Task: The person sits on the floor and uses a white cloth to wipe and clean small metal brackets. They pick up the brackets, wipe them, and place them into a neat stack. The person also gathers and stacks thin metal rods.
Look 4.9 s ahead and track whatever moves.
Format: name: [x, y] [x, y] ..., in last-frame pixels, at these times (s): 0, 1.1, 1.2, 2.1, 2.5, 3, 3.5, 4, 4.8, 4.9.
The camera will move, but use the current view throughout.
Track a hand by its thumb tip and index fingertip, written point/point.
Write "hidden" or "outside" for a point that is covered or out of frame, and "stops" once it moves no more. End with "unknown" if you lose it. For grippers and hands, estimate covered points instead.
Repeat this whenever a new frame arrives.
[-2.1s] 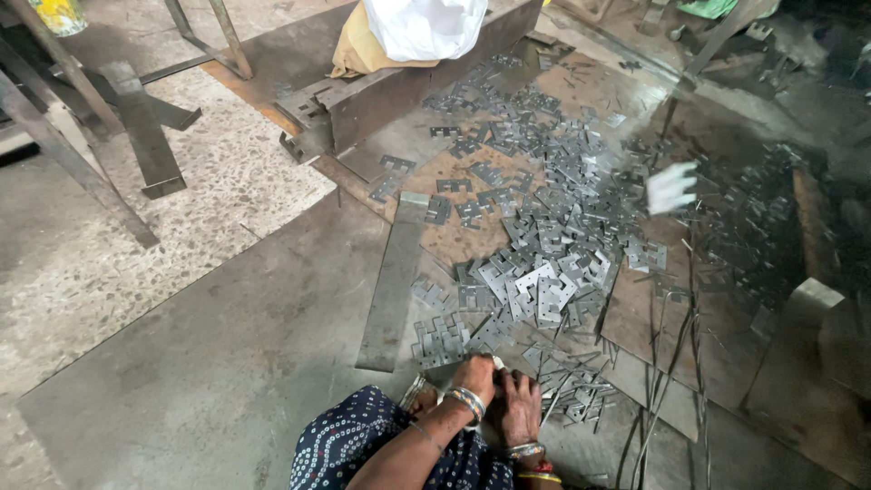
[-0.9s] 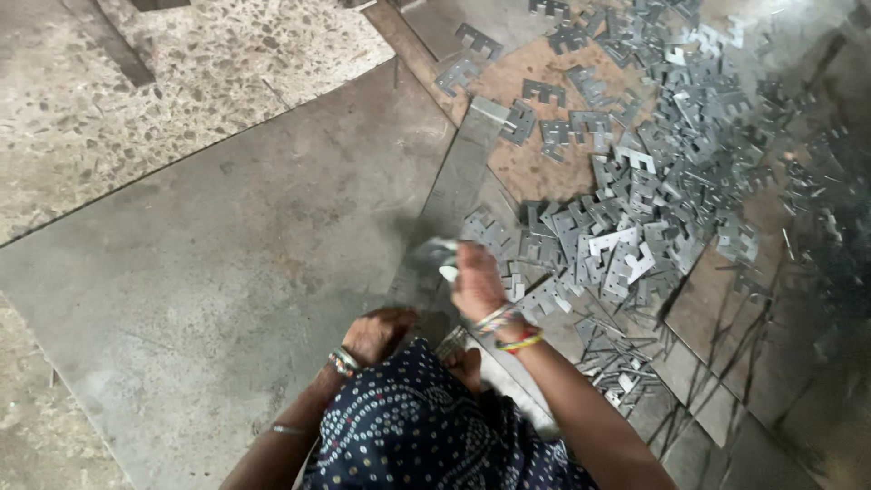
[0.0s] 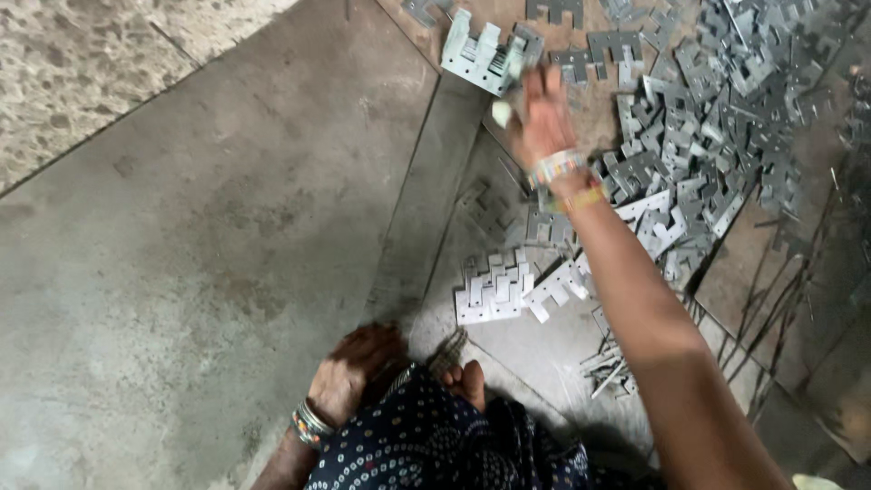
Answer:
aligned stack of metal hinge plates: [483, 54] [466, 45] [466, 45] [466, 45] [466, 45] [443, 56] [440, 54] [460, 36] [479, 55] [479, 55]
small bunch of metal hinge plates: [493, 290] [468, 280] [470, 282] [458, 169] [428, 97] [419, 121] hidden hidden hidden hidden
left hand: [396, 365]/[400, 341] [415, 262]/[412, 228] [417, 246]/[415, 219] [432, 260]/[417, 238] [413, 321]/[399, 288] [411, 315]/[398, 285] [417, 318]/[400, 277] [453, 74]/outside [497, 155]/[474, 83] [521, 175]/[503, 108]
right hand: [507, 122]/[524, 72] [495, 296]/[494, 245] [494, 295]/[491, 258] [475, 203]/[480, 173] [440, 130]/[451, 80] [442, 139]/[444, 86] [457, 90]/[489, 20] [470, 93]/[513, 58] [538, 226]/[563, 181] [533, 259]/[555, 212]

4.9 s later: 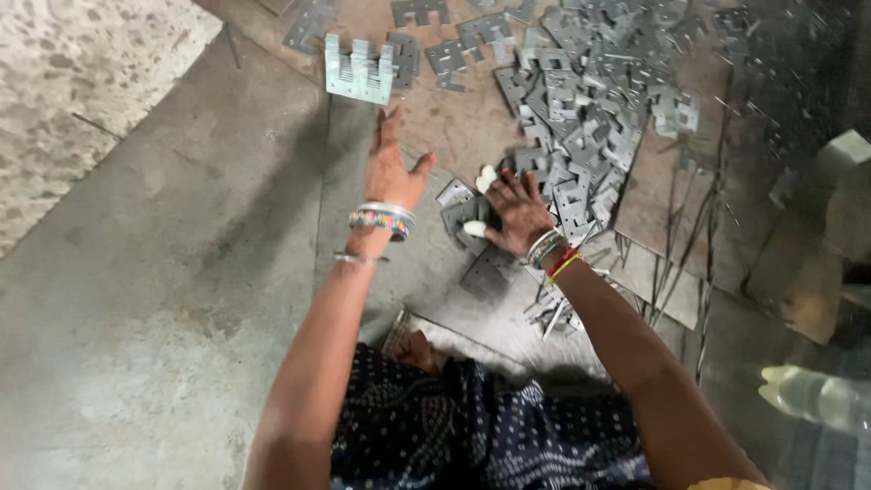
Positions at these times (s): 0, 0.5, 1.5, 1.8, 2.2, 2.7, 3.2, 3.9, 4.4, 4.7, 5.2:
loose stack of metal hinge plates: hidden hidden hidden hidden [490, 246] [476, 247] [467, 240] [463, 244] [456, 237] [462, 240] [466, 240]
notched metal hinge plate: hidden hidden hidden hidden hidden hidden hidden hidden [493, 201] [579, 226] [563, 310]
left hand: [434, 156]/[397, 104] [479, 232]/[466, 206] [484, 223]/[476, 212] [492, 236]/[486, 229] [476, 221]/[475, 216] [475, 218]/[468, 209] [476, 223]/[470, 217] [472, 213]/[475, 215] [467, 219]/[466, 216] [473, 226]/[473, 219] [477, 227]/[475, 220]
right hand: [478, 230]/[486, 183] [538, 255]/[531, 235] [547, 255]/[558, 231] [533, 259]/[539, 240] [524, 230]/[538, 223] [532, 226]/[541, 208] [499, 226]/[515, 218] [528, 201]/[528, 181] [510, 199]/[503, 181] [591, 239]/[584, 220] [585, 296]/[579, 286]

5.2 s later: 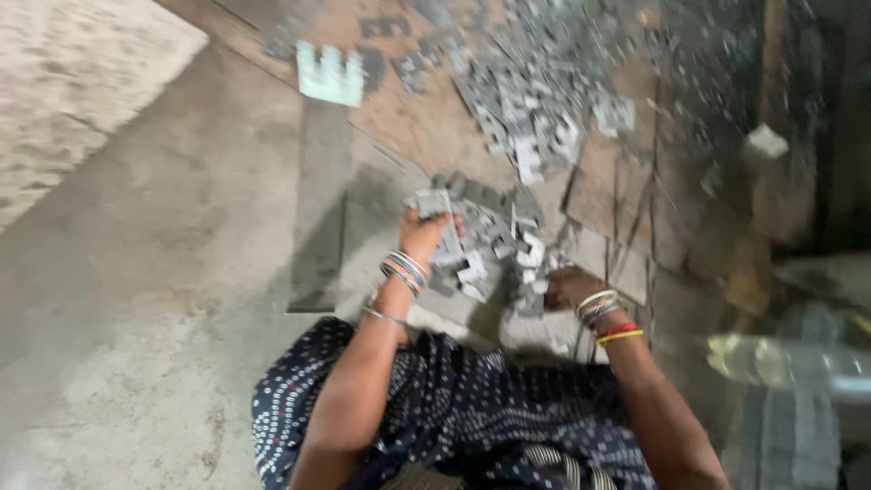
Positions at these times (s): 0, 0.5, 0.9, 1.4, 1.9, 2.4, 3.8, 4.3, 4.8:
left hand: [449, 212]/[447, 205] [458, 216]/[451, 202] [453, 213]/[452, 206] [461, 216]/[448, 186] [452, 207]/[436, 182] [442, 190]/[433, 181] [446, 192]/[449, 179] [436, 185]/[467, 197] [449, 202]/[455, 187]
right hand: [552, 277]/[547, 268] outside [552, 216]/[548, 204] [505, 240]/[518, 221] [494, 205]/[490, 187] [486, 216]/[489, 205] [502, 241]/[507, 228] [526, 216]/[533, 191] [536, 258]/[558, 250]

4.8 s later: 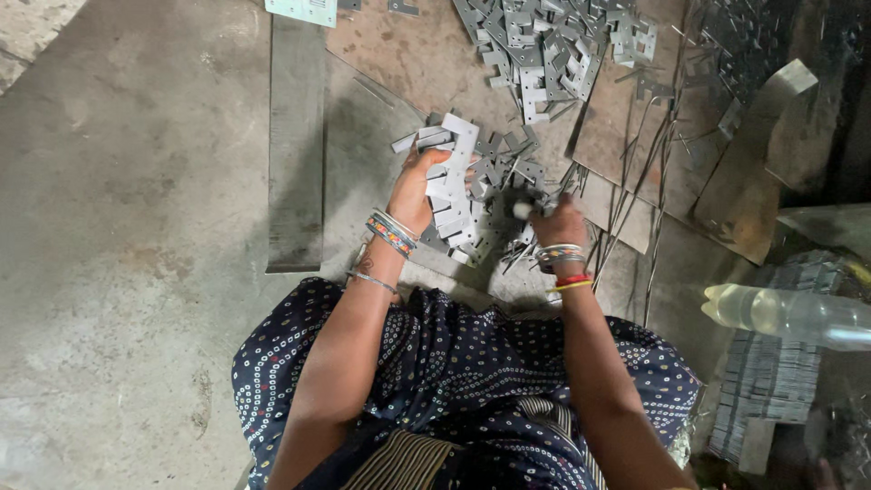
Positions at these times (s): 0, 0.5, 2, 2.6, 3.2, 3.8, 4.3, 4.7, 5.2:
loose stack of metal hinge plates: [450, 180] [448, 194] [455, 176] [456, 194] [429, 173] [425, 174] [435, 184] [436, 181] [443, 193]
left hand: [444, 153]/[451, 134] [455, 144]/[460, 155] [463, 154]/[464, 149] [445, 133]/[476, 163] [404, 116]/[432, 140] [392, 116]/[429, 140] [408, 120]/[443, 149] [414, 123]/[441, 149] [442, 132]/[446, 147]
right hand: [536, 211]/[560, 203] [523, 202]/[540, 181] [548, 195]/[550, 167] [503, 186]/[496, 164] [503, 177]/[506, 160] [477, 207]/[485, 191] [501, 219]/[530, 191] [494, 242]/[528, 217] [536, 205]/[543, 184]

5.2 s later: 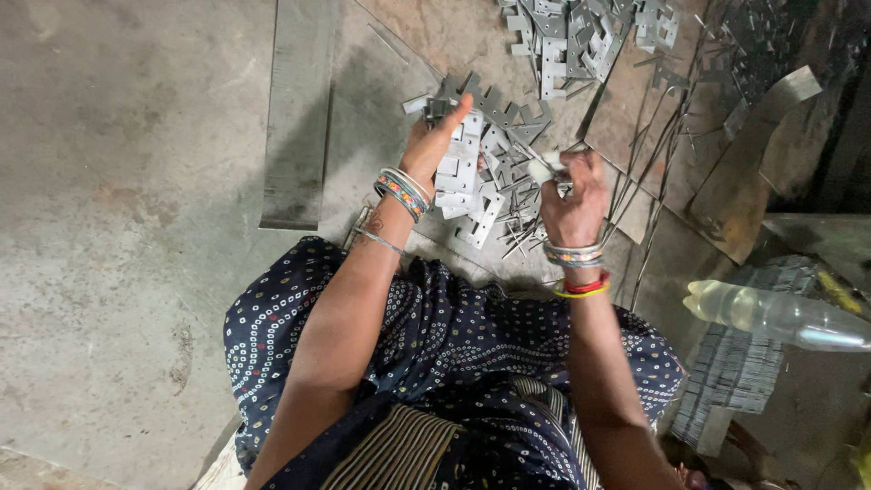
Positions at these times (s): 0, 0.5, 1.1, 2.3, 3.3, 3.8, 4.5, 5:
loose stack of metal hinge plates: [459, 161] [461, 163] [458, 161] [429, 155] [442, 167] [441, 153] stops
left hand: [467, 93]/[467, 111] [469, 90]/[478, 126] [452, 82]/[473, 123] [397, 94]/[426, 113] [421, 91]/[459, 129] [408, 85]/[448, 116] [445, 105]/[446, 118] [440, 105]/[443, 120]
right hand: [549, 183]/[560, 163] [540, 221]/[541, 199] [532, 210]/[530, 182] [541, 203]/[540, 177] [477, 217]/[511, 198] [528, 215]/[540, 204] [500, 217]/[531, 203] [494, 214]/[529, 192]

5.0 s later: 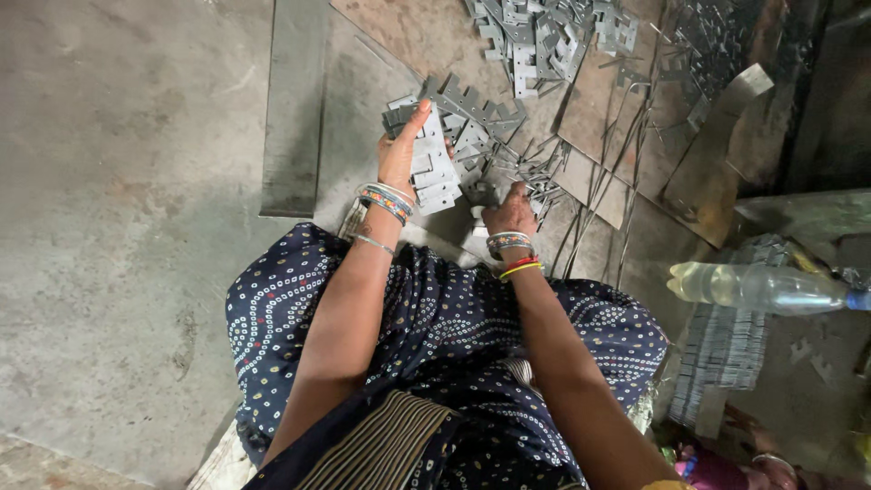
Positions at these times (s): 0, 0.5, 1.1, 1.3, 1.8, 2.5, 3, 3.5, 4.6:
loose stack of metal hinge plates: [429, 154] [430, 163] [432, 166] [431, 167] [432, 178] [430, 171] [433, 166] [434, 170] [430, 162]
left hand: [427, 107]/[430, 122] [438, 117]/[433, 124] [444, 126]/[439, 128] [435, 115]/[443, 131] [424, 104]/[449, 130] [412, 95]/[443, 128] [416, 93]/[441, 127] [414, 91]/[450, 122] [415, 86]/[435, 109]
right hand: [485, 213]/[518, 190] [487, 213]/[517, 199] [512, 202]/[517, 189] [522, 188]/[527, 171] [477, 196]/[486, 173] [493, 154]/[476, 132] [508, 171]/[499, 155] [502, 120]/[510, 88] [516, 128]/[496, 107]

